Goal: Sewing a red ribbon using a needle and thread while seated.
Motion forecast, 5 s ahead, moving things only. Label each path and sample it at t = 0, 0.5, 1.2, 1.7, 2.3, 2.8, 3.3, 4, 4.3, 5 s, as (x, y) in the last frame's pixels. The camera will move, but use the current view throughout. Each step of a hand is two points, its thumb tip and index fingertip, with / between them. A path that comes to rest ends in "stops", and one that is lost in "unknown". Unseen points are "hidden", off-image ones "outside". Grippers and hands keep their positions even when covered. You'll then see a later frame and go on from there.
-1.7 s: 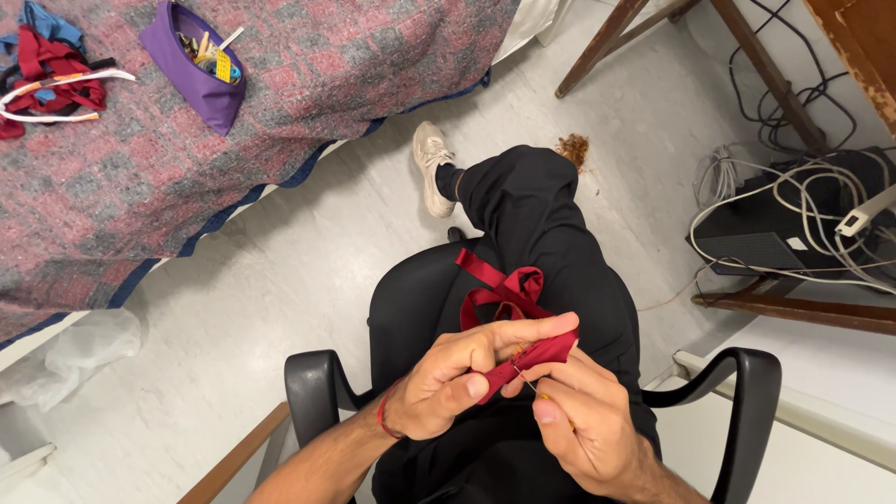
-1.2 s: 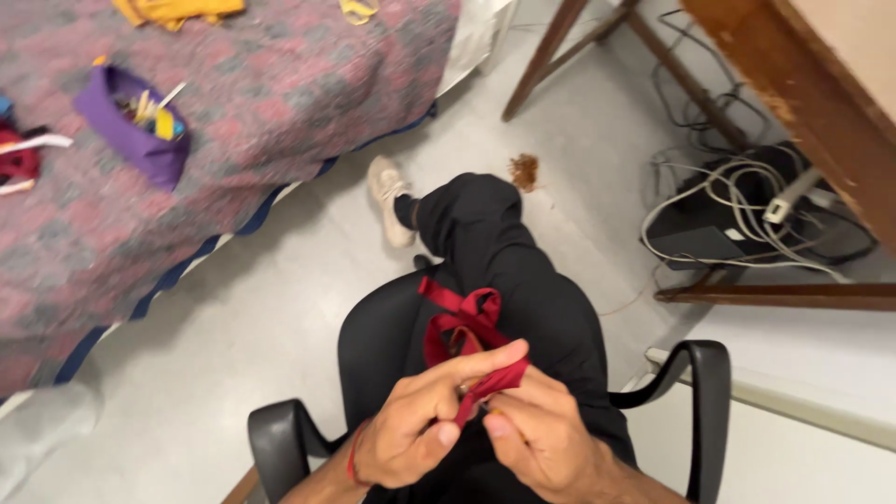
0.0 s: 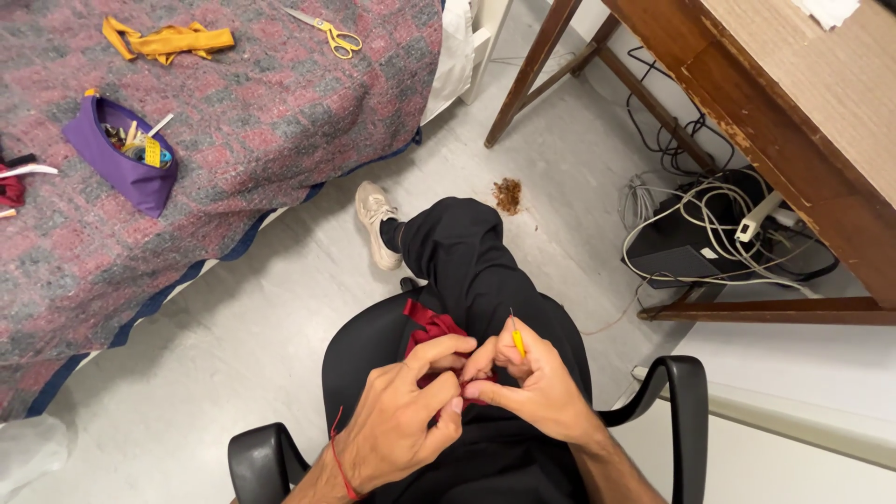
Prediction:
red ribbon: (441, 336) (442, 345) (447, 344) (449, 345) (452, 353) (453, 374) (445, 384) (439, 353) (463, 375) (460, 382)
yellow-handled seam ripper: (518, 340) (534, 343) (540, 344) (548, 345) (555, 313) (483, 403) (479, 414) (474, 407) (486, 406) (480, 418)
left hand: (455, 395)/(447, 400) (479, 402)/(466, 385) (467, 370)/(456, 367) (468, 377)/(461, 374) (473, 419)/(460, 421) (453, 393)/(445, 393) (448, 399)/(444, 395) (458, 409)/(452, 406) (448, 415)/(443, 414) (443, 411)/(439, 411)
right hand: (465, 388)/(513, 367) (474, 388)/(528, 370) (474, 374)/(535, 368) (483, 367)/(547, 367) (490, 371)/(548, 343) (484, 409)/(475, 423) (479, 420)/(464, 428) (481, 411)/(495, 448) (498, 408)/(511, 453) (482, 421)/(503, 453)

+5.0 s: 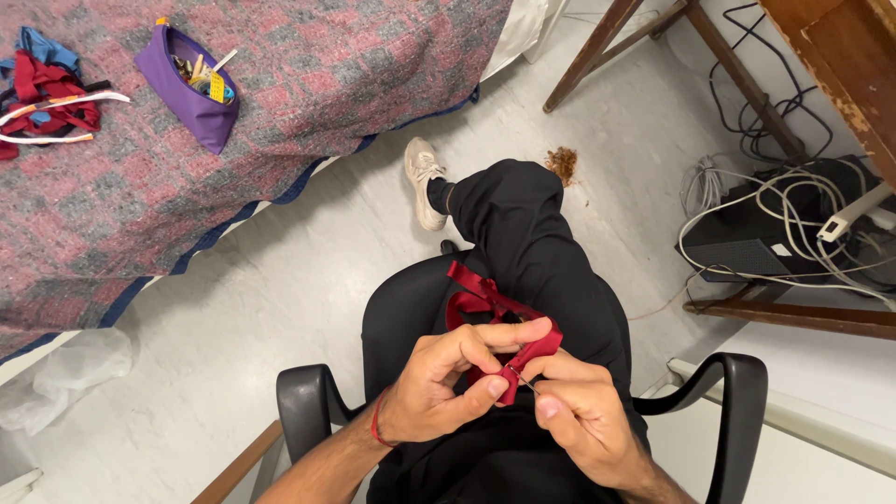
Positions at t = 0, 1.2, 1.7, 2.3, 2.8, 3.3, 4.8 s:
yellow-handled seam ripper: (536, 392) (527, 390) (527, 394) (524, 392) (526, 377) (520, 390) (515, 393)
left hand: (504, 379)/(499, 379) (485, 387)/(469, 387) (477, 387)/(468, 387) (494, 395)/(475, 394) (501, 405)/(473, 404) (478, 396)/(459, 397) (473, 401)/(450, 401)
right hand: (541, 395)/(554, 429) (536, 395)/(548, 427) (538, 400)/(499, 414) (533, 395)/(551, 426) (540, 386)/(546, 425) (530, 395)/(519, 429) (524, 396)/(539, 426)

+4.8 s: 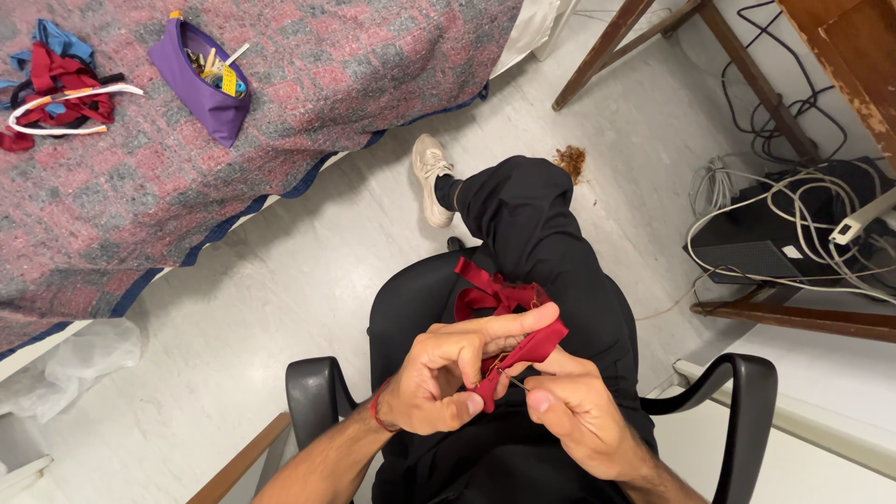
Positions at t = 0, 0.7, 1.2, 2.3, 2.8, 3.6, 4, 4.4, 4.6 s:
red ribbon: (522, 347) (512, 319) (507, 318) (511, 331) (524, 332) (520, 315) stops
yellow-handled seam ripper: (525, 389) (523, 392) (526, 387) (601, 308) (594, 307) (611, 320) (604, 307) (620, 308) (628, 308)
left hand: (485, 395)/(461, 396) (508, 412)/(476, 409) (521, 404)/(490, 409) (517, 385)/(492, 387) (518, 367)/(499, 368) (538, 358)/(519, 353) (535, 348)/(531, 340) (531, 337)/(528, 331) (535, 341)/(531, 332)
right hand: (536, 393)/(549, 422) (538, 394)/(546, 429) (544, 387)/(510, 421) (524, 350)/(583, 334) (519, 361)/(550, 320) (536, 354)/(602, 343) (532, 350)/(591, 333) (549, 334)/(609, 330) (554, 333)/(615, 330)

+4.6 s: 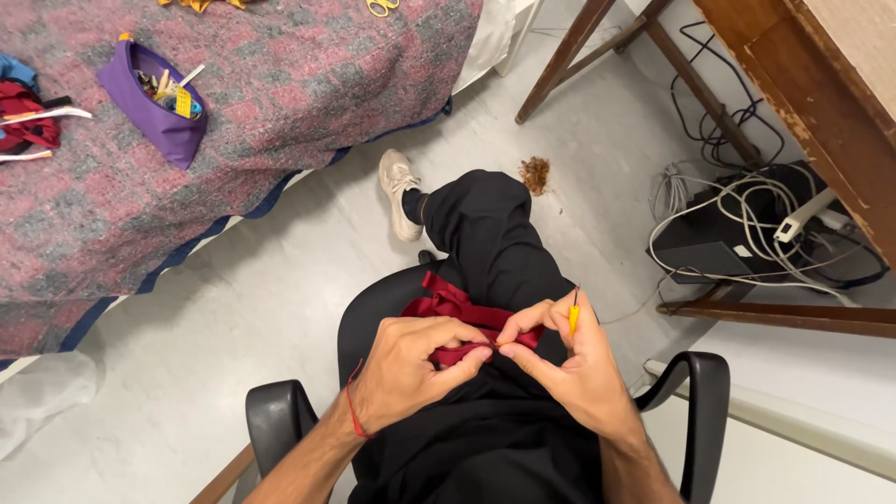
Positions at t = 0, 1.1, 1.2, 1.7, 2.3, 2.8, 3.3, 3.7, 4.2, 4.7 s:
red ribbon: (476, 322) (462, 347) (456, 348) (452, 349) (453, 349) (449, 318) (451, 318) (467, 325) (467, 320) (468, 336)
yellow-handled seam ripper: (574, 315) (512, 378) (502, 375) (491, 378) (490, 373) (512, 356) (536, 339) (555, 325) (580, 340) (590, 315)
left hand: (488, 352)/(484, 344) (468, 350)/(474, 348) (467, 349)/(472, 348) (465, 354)/(468, 349) (466, 353)/(469, 348) (469, 359)/(478, 358) (477, 363)/(483, 360) (471, 353)/(473, 356) (483, 346)/(476, 338) (488, 363)/(482, 357)
right hand: (506, 343)/(563, 338) (507, 385)/(501, 406) (505, 382)/(501, 407) (495, 387)/(495, 414) (499, 383)/(500, 418) (502, 379)/(505, 419) (505, 373)/(508, 415) (515, 347)/(541, 351) (497, 340)/(566, 363) (510, 349)/(571, 340)

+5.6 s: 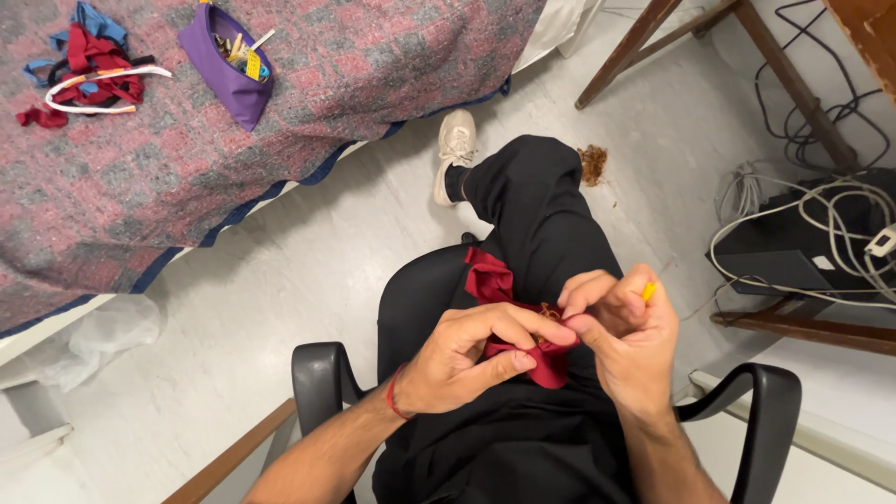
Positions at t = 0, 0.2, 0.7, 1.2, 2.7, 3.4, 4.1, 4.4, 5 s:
red ribbon: (525, 315) (534, 313) (535, 314) (555, 316) (550, 315) (552, 311) (562, 307) (574, 311) (573, 306)
yellow-handled seam ripper: (650, 290) (627, 366) (559, 381) (566, 385) (557, 388) (556, 379) (565, 378) (567, 376) (579, 378)
left hand: (530, 359)/(533, 359) (529, 351)/(526, 348) (534, 360)/(534, 359) (547, 378)/(545, 381) (536, 373)/(525, 374) (550, 390)/(535, 391) (548, 369)/(529, 372) (567, 383)/(539, 381) (563, 384)/(525, 378)
right hand: (574, 315)/(627, 317) (634, 378)/(597, 396) (570, 387)/(563, 420) (585, 389)/(577, 423) (579, 396)/(571, 432) (576, 381)/(567, 426) (584, 388)/(576, 429) (583, 385)/(577, 426) (601, 382)/(587, 426)

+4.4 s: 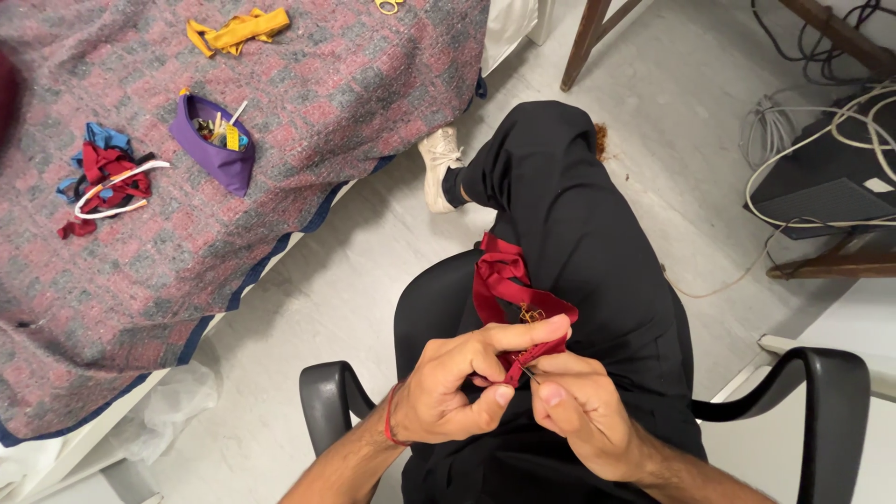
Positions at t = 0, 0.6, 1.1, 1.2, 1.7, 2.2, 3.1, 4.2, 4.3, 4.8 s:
red ribbon: (521, 308) (516, 304) (509, 306) (509, 307) (506, 311) (512, 314) (509, 339) (488, 340) (493, 337) (509, 324)
yellow-handled seam ripper: (535, 378) (545, 379) (542, 381) (543, 382) (535, 373) (546, 379) (537, 378) (662, 361) (641, 362) (630, 314)
left hand: (509, 389)/(489, 392) (500, 391)/(472, 391) (486, 387)/(466, 389) (488, 390)/(468, 389) (496, 395)/(476, 393) (511, 403)/(474, 402) (477, 394)/(461, 394) (479, 368)/(469, 367) (495, 365)/(475, 374) (480, 351)/(470, 349)
right hand: (546, 386)/(558, 431) (561, 380)/(569, 429) (551, 385)/(568, 431) (550, 385)/(567, 431) (547, 385)/(562, 431) (555, 379)/(566, 429) (544, 384)/(565, 432) (555, 376)/(622, 364) (537, 375)/(601, 361) (542, 346)/(606, 335)

